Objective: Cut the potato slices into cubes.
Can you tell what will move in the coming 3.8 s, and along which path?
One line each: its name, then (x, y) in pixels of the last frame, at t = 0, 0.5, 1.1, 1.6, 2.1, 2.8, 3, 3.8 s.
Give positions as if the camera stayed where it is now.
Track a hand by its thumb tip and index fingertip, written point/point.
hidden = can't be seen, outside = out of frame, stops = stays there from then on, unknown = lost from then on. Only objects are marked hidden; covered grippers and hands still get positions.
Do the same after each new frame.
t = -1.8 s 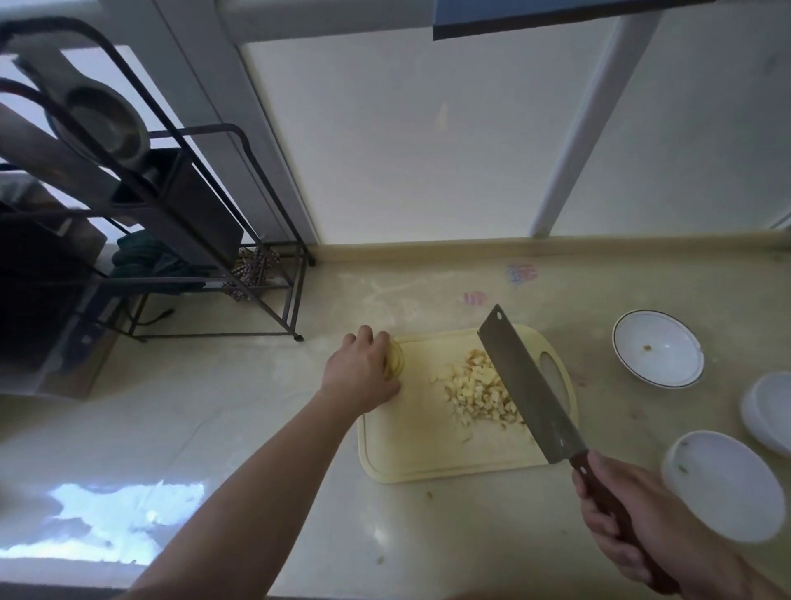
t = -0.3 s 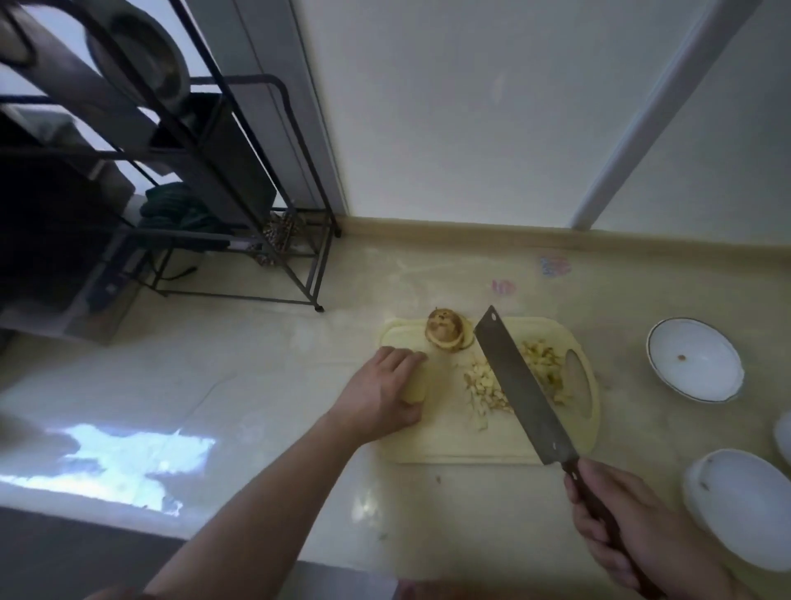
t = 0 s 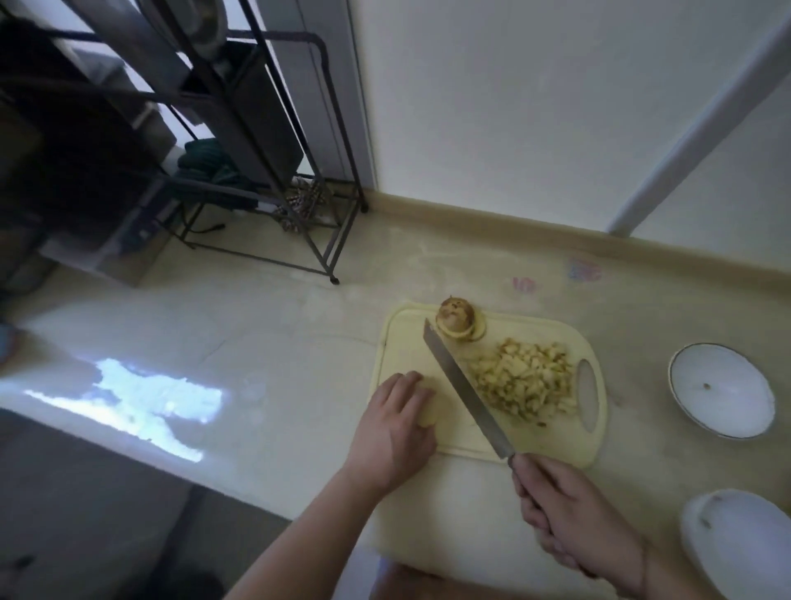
cleaver with wooden handle: (492, 432) (485, 434) (490, 424) (498, 439) (486, 423) (479, 430) (477, 427) (473, 434)
stack of potato slices: (425, 408) (426, 410) (445, 412) (444, 415) (443, 414) (441, 418) stops
left hand: (428, 433)/(428, 393) (433, 425)/(426, 395) (445, 420)/(443, 406) (448, 418)/(441, 403) (448, 419)/(438, 406) (442, 420)/(438, 404) (443, 421)/(439, 403) (439, 422)/(433, 406)
right hand: (511, 457)/(523, 494) (510, 459)/(529, 496) (519, 457)/(539, 486) (535, 471)/(545, 494) (515, 448)/(525, 477) (508, 455)/(528, 490) (504, 454)/(524, 486) (498, 458)/(519, 493)

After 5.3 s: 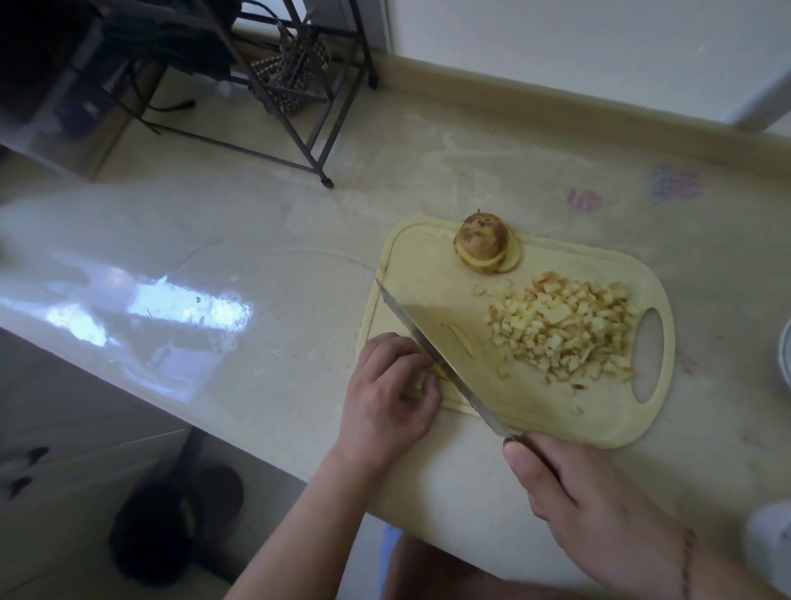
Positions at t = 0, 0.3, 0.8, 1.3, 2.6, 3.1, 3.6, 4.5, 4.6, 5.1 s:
cleaver with wooden handle: (477, 403) (458, 381) (466, 405) (454, 383) (446, 410) (536, 481) hidden hidden hidden (573, 429)
stack of potato slices: (436, 371) (436, 370) (437, 373) (438, 375) (442, 359) (448, 351) hidden hidden hidden (417, 338)
left hand: (426, 369)/(424, 359) (427, 369)/(425, 359) (420, 366)/(420, 365) (421, 366)/(421, 364) (417, 348)/(442, 345) (425, 338)/(455, 329) unknown
right hand: (514, 447)/(544, 489) (492, 422)/(518, 463) (500, 451)/(522, 485) (483, 419)/(515, 462) (487, 477)/(482, 457) outside/(606, 539) unknown

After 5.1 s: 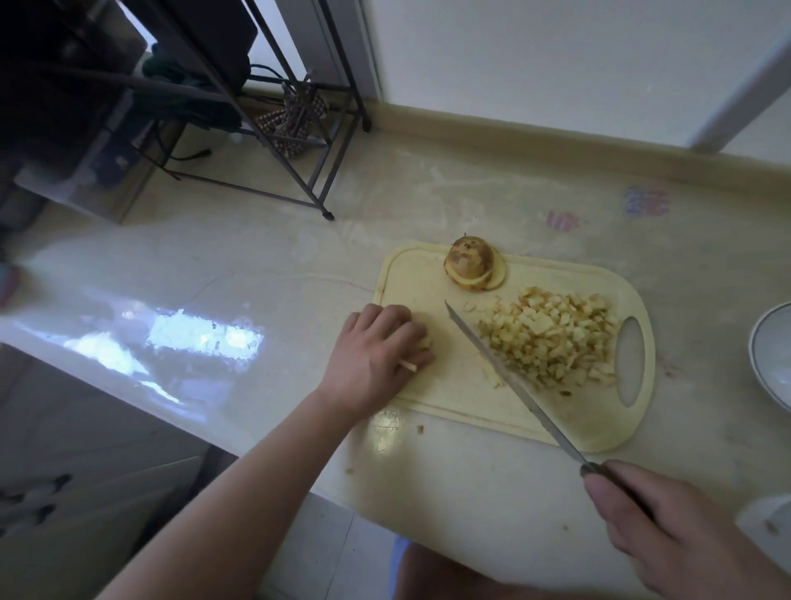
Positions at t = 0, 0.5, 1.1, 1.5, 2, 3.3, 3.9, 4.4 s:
cleaver with wooden handle: (551, 428) (532, 413) (538, 414) (539, 413) (540, 413) (486, 384) (450, 385) (440, 411)
left hand: (426, 348)/(416, 331) (412, 353)/(405, 350) (409, 360)/(403, 341) (408, 352)/(409, 337) (405, 332)/(411, 322) (415, 365)/(408, 331) (415, 365)/(409, 331) (413, 357)/(417, 339)
right hand: (598, 495)/(605, 499) (570, 465)/(586, 486) (578, 470)/(594, 484) (574, 466)/(593, 482) (579, 468)/(590, 480) (500, 417)/(509, 459) (461, 416)/(479, 471) (449, 454)/(461, 492)

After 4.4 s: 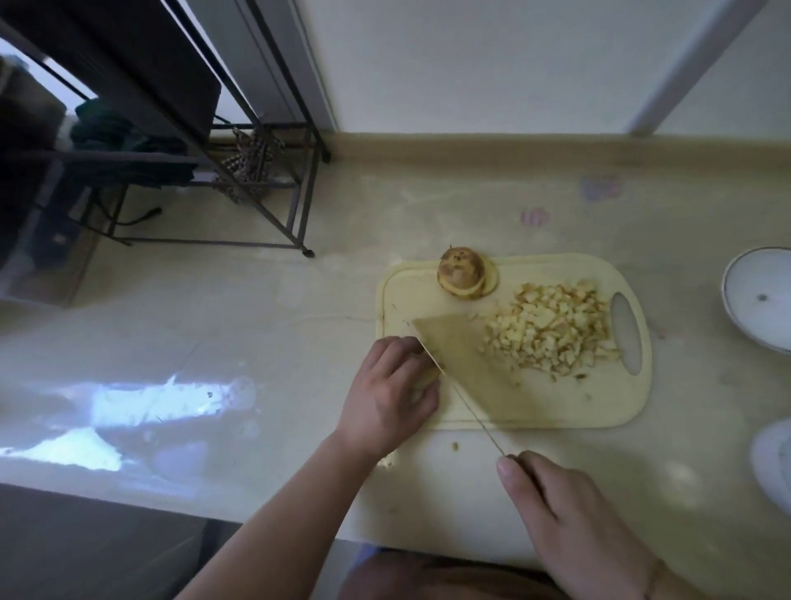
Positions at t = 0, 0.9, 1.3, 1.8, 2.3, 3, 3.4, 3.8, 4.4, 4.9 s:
cleaver with wooden handle: (483, 427) (478, 412) (472, 430) (475, 404) (465, 427) (465, 410) (458, 433) (455, 429) (461, 411) (457, 432)
left hand: (428, 376)/(428, 357) (431, 381)/(418, 360) (423, 379)/(420, 361) (423, 382)/(414, 364) (422, 380)/(417, 368) (423, 384)/(412, 374) (416, 380)/(412, 378) (417, 380)/(412, 377) (413, 383)/(405, 382) (406, 381)/(405, 383)
right hand: (509, 468)/(524, 501) (498, 446)/(523, 488) (498, 470)/(515, 506) (507, 447)/(525, 488) (488, 465)/(512, 504) (493, 449)/(507, 483) (490, 471)/(504, 508) (485, 471)/(497, 501) (491, 450)/(495, 477) (492, 476)/(498, 490)

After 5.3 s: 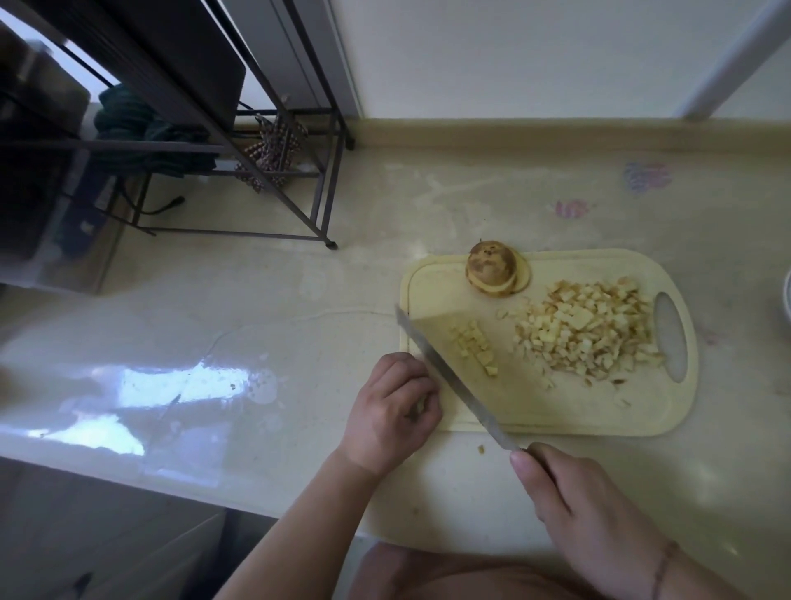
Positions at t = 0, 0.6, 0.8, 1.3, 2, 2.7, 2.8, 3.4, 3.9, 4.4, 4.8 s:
cleaver with wooden handle: (487, 418) (475, 434) (476, 434) (473, 423) (466, 433) (495, 415) (520, 407) (617, 395) (608, 398) (601, 402) (600, 403)
stack of potato slices: (463, 361) (461, 360) (462, 360) (465, 357) (465, 359) (475, 351) (491, 340) (536, 327) hidden hidden hidden
left hand: (431, 383)/(429, 385) (422, 387)/(420, 385) (425, 385)/(425, 383) (422, 384)/(422, 388) (416, 387)/(416, 388) (425, 384)/(421, 387) (429, 379)/(427, 383) (506, 359)/(509, 357) (503, 369)/(501, 366) (555, 332)/(538, 335) (571, 329)/(565, 333)
right hand: (522, 457)/(529, 485) (518, 491)/(534, 505) (517, 486)/(536, 507) (512, 469)/(541, 498) (503, 480)/(518, 499) (537, 459)/(535, 482) (563, 448)/(562, 472) (667, 453)/(673, 476) (652, 456)/(678, 458) (638, 453)/(676, 448) (641, 456)/(676, 448)

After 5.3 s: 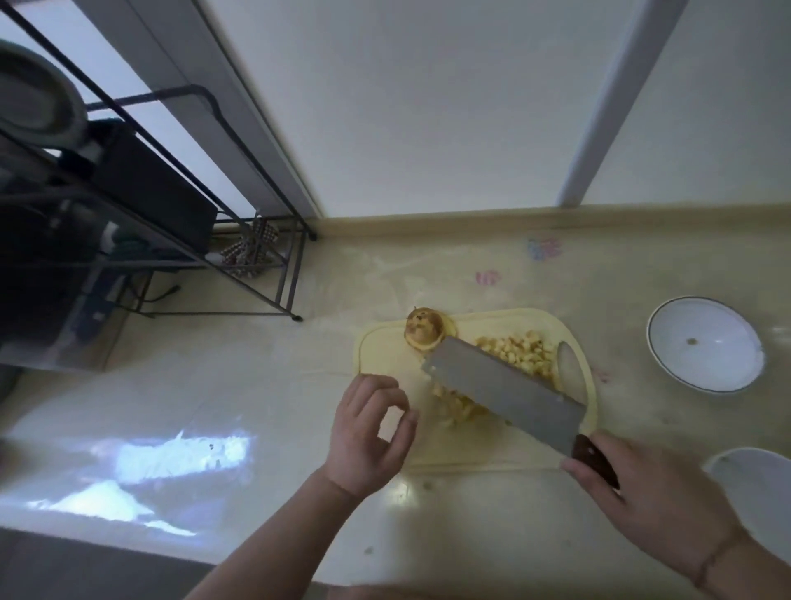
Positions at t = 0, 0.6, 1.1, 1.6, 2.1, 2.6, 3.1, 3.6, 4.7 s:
cleaver with wooden handle: (544, 412) (553, 396) (544, 387) (541, 387) (475, 447) (474, 454) (465, 455) (478, 460) (464, 464)
potato end piece with brown skin: (423, 327) (429, 328) (397, 344) (391, 346) (384, 349) stops
stack of potato slices: (445, 330) (445, 330) (445, 330) (440, 334) (386, 442) (417, 441) (430, 442) (433, 449) (428, 456)
left hand: (412, 402)/(404, 401) (435, 351)/(449, 311) (410, 362)/(410, 313) (427, 328)/(435, 315) (389, 450)/(373, 412) (437, 467)/(398, 422) (433, 460)/(430, 437) (432, 458)/(430, 437) (432, 453)/(424, 437)
right hand: (571, 466)/(600, 470) (579, 457)/(598, 473) (567, 436)/(586, 459) (561, 437)/(584, 457) (506, 469)/(529, 512) (502, 469)/(532, 509) (486, 472)/(530, 508) (500, 478)/(519, 493) (484, 481)/(525, 514)

